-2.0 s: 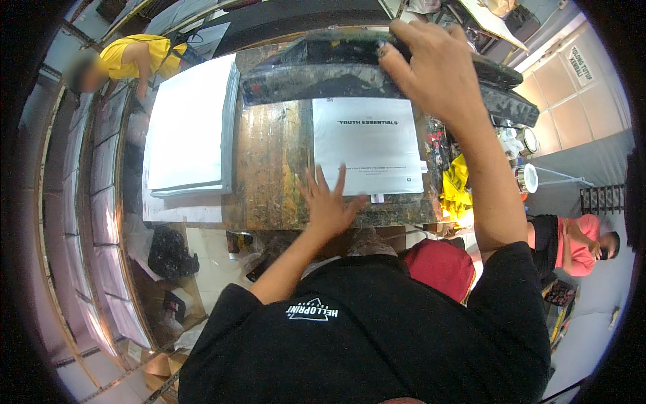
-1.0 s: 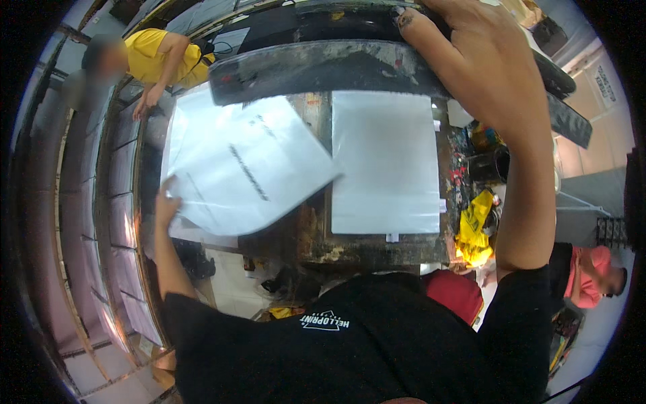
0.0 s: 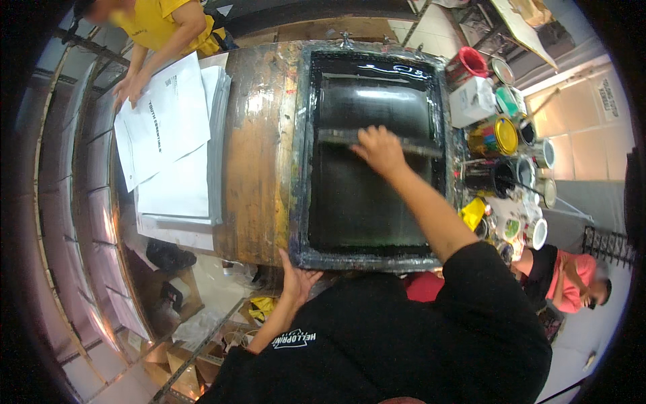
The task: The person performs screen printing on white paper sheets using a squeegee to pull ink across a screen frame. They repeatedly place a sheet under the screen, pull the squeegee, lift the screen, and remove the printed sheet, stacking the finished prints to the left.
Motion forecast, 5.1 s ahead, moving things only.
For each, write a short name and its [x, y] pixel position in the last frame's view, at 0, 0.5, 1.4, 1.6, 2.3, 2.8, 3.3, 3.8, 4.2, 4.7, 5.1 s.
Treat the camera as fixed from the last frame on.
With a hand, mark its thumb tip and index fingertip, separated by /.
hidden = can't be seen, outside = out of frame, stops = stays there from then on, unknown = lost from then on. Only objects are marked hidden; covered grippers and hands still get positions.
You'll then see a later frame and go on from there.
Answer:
ink-stained screen printing frame: [373, 157] [372, 160] [401, 190] [404, 143] [369, 67] [382, 171] [373, 153] [373, 157] [379, 191] [381, 118] outside
long dark squeegee: [382, 142] [379, 98] [507, 192] [467, 214] [407, 241] [390, 248] [379, 135] [379, 105] [394, 253] [473, 90] [485, 72]
white paper sheet: [374, 169] [374, 169] [374, 169] [374, 166] [202, 182] [196, 152] [196, 152] [196, 152] hidden hidden hidden
white paper sheet: hidden hidden hidden hidden [365, 209] [365, 209] [365, 209] [365, 209] [365, 209] [365, 209] [390, 157]
left hand: [279, 248]/[307, 249] [270, 263]/[297, 256] [357, 256]/[331, 221] [358, 251]/[334, 220] [149, 189]/[139, 167] [270, 249]/[309, 237] [276, 249]/[304, 250] [267, 264]/[297, 257] [237, 267]/[294, 242] [358, 256]/[330, 220] [336, 221]/[324, 194]
right hand: [355, 150]/[365, 138] [351, 102]/[362, 93] [438, 172]/[479, 162] [480, 75]/[514, 118] outside/[513, 69] [367, 253]/[378, 238] [358, 144]/[362, 127] [354, 106]/[364, 97] [372, 253]/[392, 234] [448, 87]/[479, 62] outside

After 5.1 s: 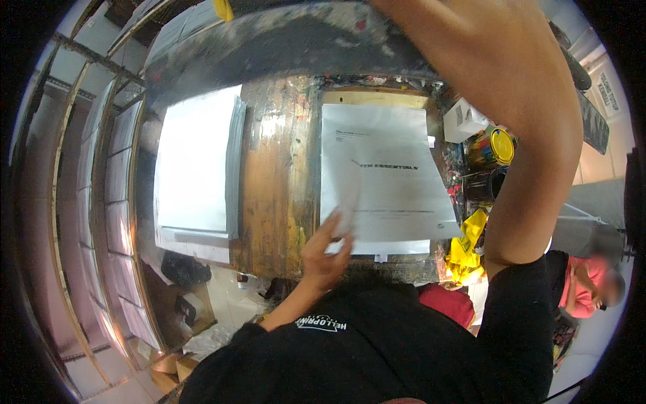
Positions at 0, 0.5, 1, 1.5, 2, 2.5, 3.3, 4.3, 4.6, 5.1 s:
ink-stained screen printing frame: [343, 35] [364, 114] [382, 178] [378, 178] [381, 181] [375, 201] [326, 44] [382, 177] stops
long dark squeegee: [428, 97] [437, 76] [384, 261] [381, 111] [391, 179] [425, 184] hidden [384, 251] [383, 143] [383, 140]
white paper sheet: [387, 174] [222, 176] [218, 156] [218, 156] hidden hidden hidden hidden hidden hidden
white paper sheet: hidden [377, 189] [377, 189] [377, 189] [377, 189] [377, 189] [347, 186] [213, 166] [213, 166] hidden
left hand: [343, 234]/[332, 210] [169, 198]/[159, 181] [291, 256]/[324, 256] [288, 267]/[313, 268] [284, 272]/[305, 265] [334, 267]/[323, 215] [277, 238]/[266, 214] [295, 255]/[324, 253] [293, 263]/[318, 264] [283, 274]/[312, 268]
right hand: outside/[431, 9] [384, 81]/[435, 65] [366, 270]/[371, 255] [360, 117]/[366, 108] [367, 184]/[376, 171] [389, 189]/[414, 157] outside/[433, 21] [369, 257]/[369, 240] [365, 151]/[369, 139] [363, 147]/[372, 136]

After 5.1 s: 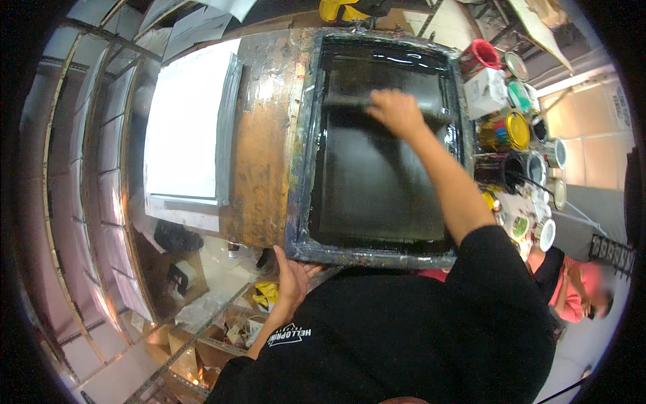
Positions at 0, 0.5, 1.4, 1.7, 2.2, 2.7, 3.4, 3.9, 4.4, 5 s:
ink-stained screen printing frame: [382, 149] [388, 189] outside [367, 44] [381, 157] [381, 143] [394, 157] [390, 140] [403, 118] [417, 93]
long dark squeegee: [389, 106] [434, 192] [475, 69] [482, 20] [393, 232] [389, 106] [399, 220] [496, 136] [498, 109] [498, 79]
white paper sheet: [397, 164] [397, 164] [318, 156] [219, 138] [216, 111] [216, 111] hidden hidden hidden hidden
white paper sheet: hidden hidden [365, 179] [365, 179] [365, 179] [365, 179] [365, 179] [365, 179] [398, 144] [217, 141]
left hand: [274, 245]/[305, 239] [262, 256]/[306, 199] [239, 204]/[228, 176] [151, 167]/[140, 151] [278, 230]/[316, 223] [281, 235]/[311, 238] [261, 242]/[303, 234] [362, 241]/[340, 203] [361, 206]/[350, 177] [179, 150]/[168, 128]
right hand: [367, 111]/[376, 100] [403, 195]/[431, 171] outside [462, 12]/outside [378, 240]/[385, 224] [370, 114]/[375, 99] [374, 220]/[393, 203] [442, 122]/[481, 87] unknown

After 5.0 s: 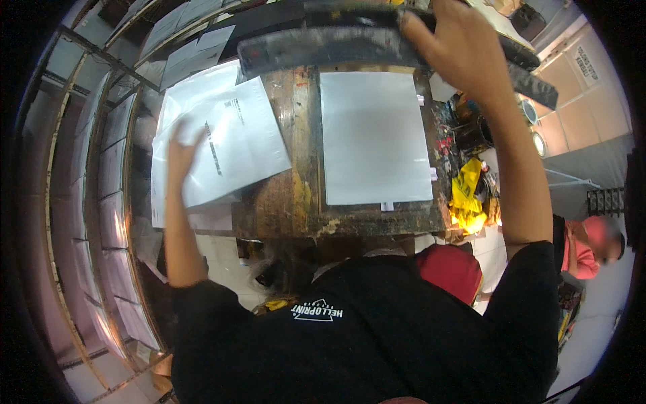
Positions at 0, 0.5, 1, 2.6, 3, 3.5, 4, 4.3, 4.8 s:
ink-stained screen printing frame: [384, 42] [370, 135] [370, 138] [364, 9] [365, 29] [369, 128] [368, 136] [367, 137] [379, 128]
long dark squeegee: [424, 22] [383, 210] [363, 69] hidden [430, 6] [395, 189] [372, 125] [362, 60] [400, 184]
white paper sheet: [376, 136] hidden hidden [379, 119] [245, 158] [219, 152] stops
left hand: [190, 150]/[178, 133] [293, 216]/[324, 219] [288, 230]/[316, 239] [355, 169]/[343, 146] [165, 189]/[161, 168] [261, 218]/[305, 198] [289, 224]/[311, 230] [284, 232]/[305, 238] [274, 228]/[308, 216]
right hand: [400, 29]/[418, 9] [370, 220]/[372, 204] [346, 74]/[352, 69] outside outside [380, 192]/[390, 171] [357, 135]/[357, 120] [342, 66]/[350, 62] [373, 186]/[384, 170]

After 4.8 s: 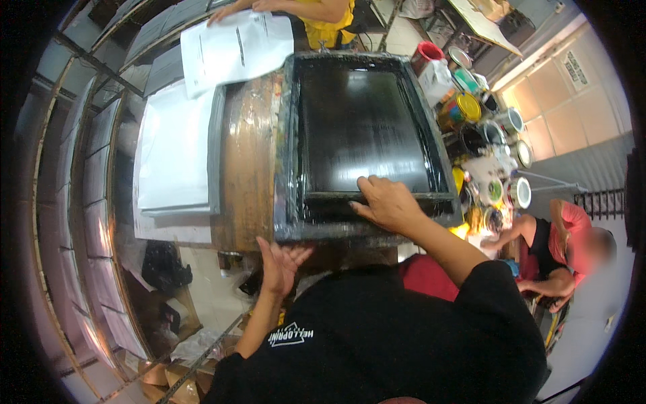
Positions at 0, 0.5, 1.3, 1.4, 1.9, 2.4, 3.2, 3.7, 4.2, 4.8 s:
ink-stained screen printing frame: [363, 141] [359, 92] [330, 12] [336, 22] [353, 142] [356, 145] [347, 149] [343, 96] [349, 75] [356, 46]
long dark squeegee: [382, 199] [401, 69] outside outside [382, 202] [364, 131] [374, 190] [398, 72] [401, 49] [402, 21]
white paper sheet: [352, 154] [352, 154] [260, 157] [220, 163] [193, 144] [193, 144] [193, 144] hidden hidden hidden
white paper sheet: hidden hidden [352, 149] [352, 149] [352, 149] [352, 149] [352, 149] [352, 149] [364, 136] [196, 158]
left hand: [254, 238]/[289, 227] [348, 235]/[323, 204] [186, 197]/[175, 169] [150, 196]/[140, 172] [268, 223]/[303, 212] [279, 231]/[302, 236] [274, 235]/[303, 227] [354, 230]/[325, 200] [354, 181]/[340, 157] [152, 178]/[140, 165]
right hand: [354, 201]/[366, 185] [378, 71]/[394, 50] outside outside [370, 215]/[377, 199] [346, 140]/[349, 126] [361, 190]/[369, 175] [394, 72]/[402, 47] unknown

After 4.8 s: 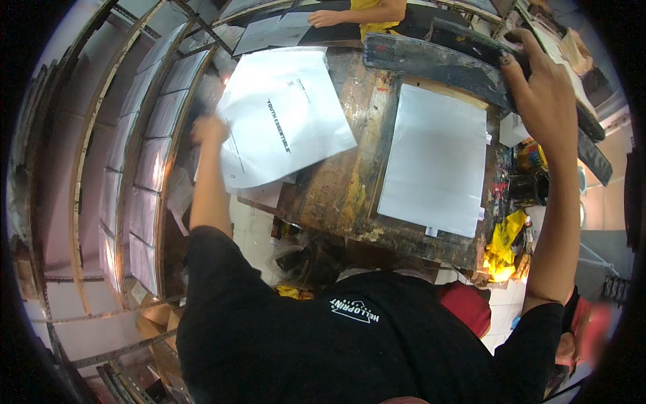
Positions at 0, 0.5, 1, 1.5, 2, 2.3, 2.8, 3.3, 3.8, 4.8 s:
ink-stained screen printing frame: [479, 71] [442, 156] [435, 164] [443, 159] [505, 147] [510, 97] [469, 6] [486, 107] [437, 161] [453, 154]
long dark squeegee: [520, 63] [432, 235] [444, 111] [444, 170] [512, 153] [522, 78] [522, 90] [521, 101] [430, 226] [456, 214]
white paper sheet: [436, 159] [436, 159] [436, 159] [436, 159] [436, 159] [436, 159] [394, 159] [292, 134] stops
left hand: [232, 132]/[221, 116] [346, 212]/[371, 225] [339, 223]/[358, 237] [335, 224]/[344, 230] [411, 227]/[390, 191] [409, 243]/[389, 209] [316, 178]/[310, 152] [305, 129]/[302, 102] [346, 210]/[365, 221] [343, 217]/[369, 214]
right hand: [507, 60]/[515, 35] [413, 242]/[420, 229] [425, 114]/[432, 106] [423, 168]/[432, 158] [462, 146]/[484, 137] [483, 58]/[502, 62] outside/[518, 21] [493, 91]/[512, 76] [416, 232]/[419, 211] [434, 206]/[449, 193]

